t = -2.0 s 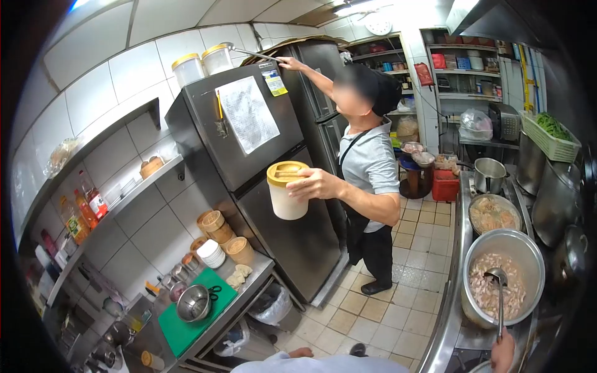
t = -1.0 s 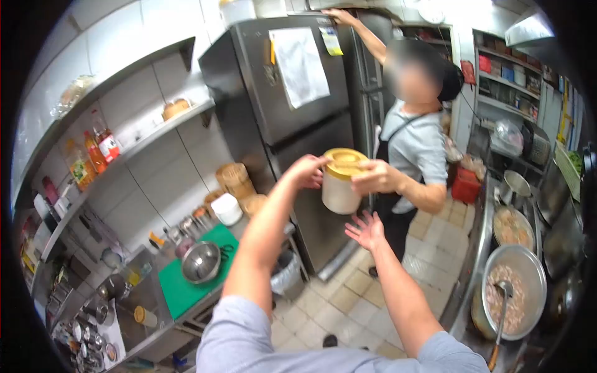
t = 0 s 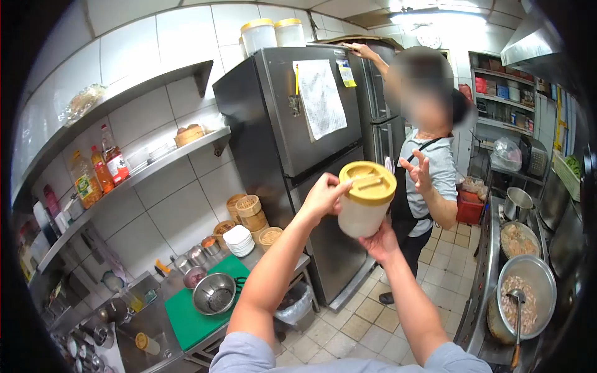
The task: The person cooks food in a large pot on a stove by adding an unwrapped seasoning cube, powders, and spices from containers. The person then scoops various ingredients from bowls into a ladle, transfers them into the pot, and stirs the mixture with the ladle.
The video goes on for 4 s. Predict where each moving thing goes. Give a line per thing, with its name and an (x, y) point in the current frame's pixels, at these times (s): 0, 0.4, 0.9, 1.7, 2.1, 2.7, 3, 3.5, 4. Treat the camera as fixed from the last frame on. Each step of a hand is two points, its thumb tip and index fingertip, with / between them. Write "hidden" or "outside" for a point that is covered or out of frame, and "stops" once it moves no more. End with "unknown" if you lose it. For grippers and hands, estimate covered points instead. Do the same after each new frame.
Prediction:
translucent container of white powder: (362, 210) (323, 271) (225, 299) (268, 304) (381, 314) (438, 316) (460, 286) (457, 278) (459, 294)
round yellow lid: (368, 182) (322, 244) (222, 280) (247, 278) (424, 277) (465, 287) (464, 260) (464, 253) (481, 274)
left hand: (348, 181)/(340, 184) (285, 275)/(310, 269) (213, 300)/(236, 282) (279, 286)/(307, 294) (374, 298)/(393, 302) (438, 295)/(452, 308) (445, 270)/(460, 283) (444, 267)/(459, 277) (446, 280)/(459, 291)
right hand: (386, 211)/(366, 211) (345, 260)/(326, 266) (259, 264)/(259, 257) (271, 314)/(264, 284) (445, 266)/(438, 261) (473, 280)/(473, 281) (475, 284)/(471, 279) (454, 286)/(445, 284) (461, 301)/(459, 302)

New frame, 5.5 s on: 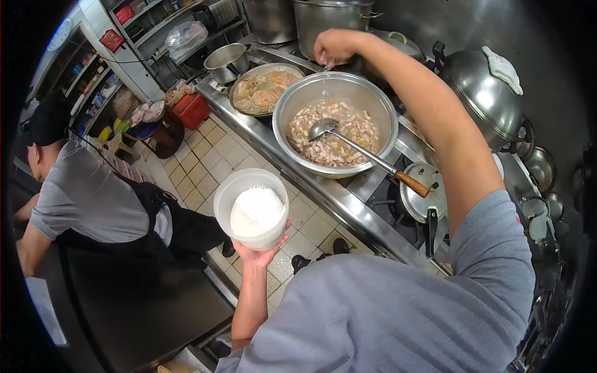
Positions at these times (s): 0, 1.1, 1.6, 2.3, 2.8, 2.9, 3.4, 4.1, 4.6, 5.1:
translucent container of white powder: (252, 208) (284, 197) (301, 189) (283, 303) outside outside outside hidden hidden hidden
round yellow lid: hidden (262, 168) (261, 208) (262, 267) outside outside outside hidden hidden hidden
left hand: (232, 219)/(261, 199) (247, 201)/(274, 183) (275, 189)/(310, 177) (262, 305)/(275, 279) outside outside outside unknown
right hand: (324, 58)/(323, 61) (300, 214)/(297, 213) (312, 163)/(302, 164) (290, 150)/(285, 140) outside outside outside unknown

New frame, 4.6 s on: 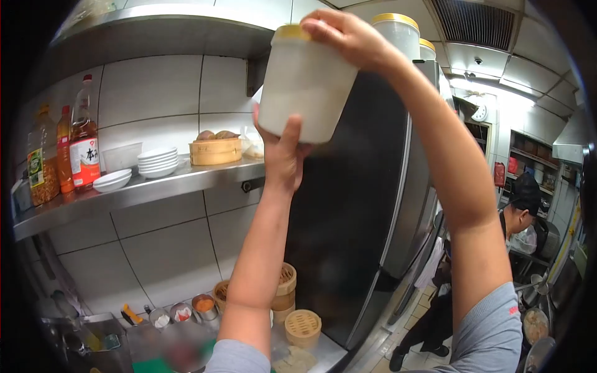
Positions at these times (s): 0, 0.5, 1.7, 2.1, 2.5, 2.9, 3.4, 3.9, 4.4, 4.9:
translucent container of white powder: (304, 89) (334, 30) hidden hidden hidden hidden hidden hidden hidden hidden
round yellow lid: (308, 35) (346, 9) hidden hidden hidden hidden hidden hidden hidden hidden
translucent container of brown spice: (400, 41) (397, 44) hidden (426, 355) outside outside outside outside hidden (521, 360)
round yellow lid: (396, 21) (396, 21) hidden (451, 334) outside hidden hidden outside (518, 370) hidden
left hand: (290, 113)/(285, 102) (344, 36)/(306, 41) unknown
right hand: (306, 25)/(307, 30) (391, 15)/(406, 9) unknown

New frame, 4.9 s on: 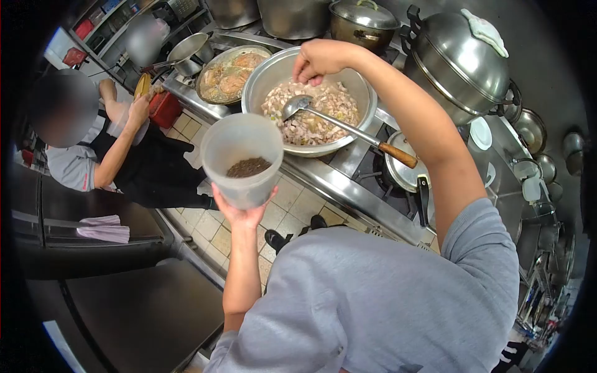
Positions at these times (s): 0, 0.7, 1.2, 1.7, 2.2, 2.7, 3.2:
translucent container of brown spice: (243, 160) (209, 189) (258, 164) (252, 174) (260, 181) (259, 174) (232, 237)
round yellow lid: hidden hidden (226, 155) (228, 162) (230, 169) (237, 184) (246, 199)
left hand: (213, 183)/(242, 160) (192, 210)/(217, 183) (214, 178)/(238, 163) (222, 192)/(251, 174) (219, 192)/(243, 175) (227, 186)/(256, 171) (217, 238)/(240, 212)
right hand: (304, 78)/(300, 78) (282, 46)/(279, 50) (263, 177)/(262, 174) (260, 124)/(255, 126) (262, 181)/(263, 176) (261, 152)/(256, 150) (248, 106)/(249, 108)

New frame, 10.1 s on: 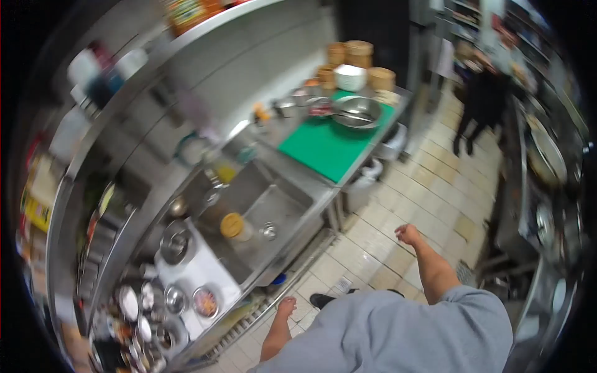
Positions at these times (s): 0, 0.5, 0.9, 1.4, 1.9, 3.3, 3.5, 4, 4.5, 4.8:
metal ladle with wooden handle: hidden hidden (548, 162) (548, 162) (549, 161) (557, 140) (551, 147) (552, 145) (551, 157) (547, 144)
left hand: (295, 298)/(295, 296) (370, 271)/(367, 270) (412, 219)/(409, 219) (492, 175)/(491, 171) (522, 134)/(522, 135) (530, 135)/(528, 135) (531, 134)/(529, 133) (531, 137)/(529, 136) stops
right hand: (398, 232)/(396, 230) (473, 300)/(473, 298) (467, 302)/(471, 299) (531, 252)/(532, 252) (552, 169)/(553, 170) (564, 148)/(565, 147) (557, 155)/(558, 155) (552, 150)/(554, 153) (550, 158)/(550, 164) (546, 144)/(547, 151)

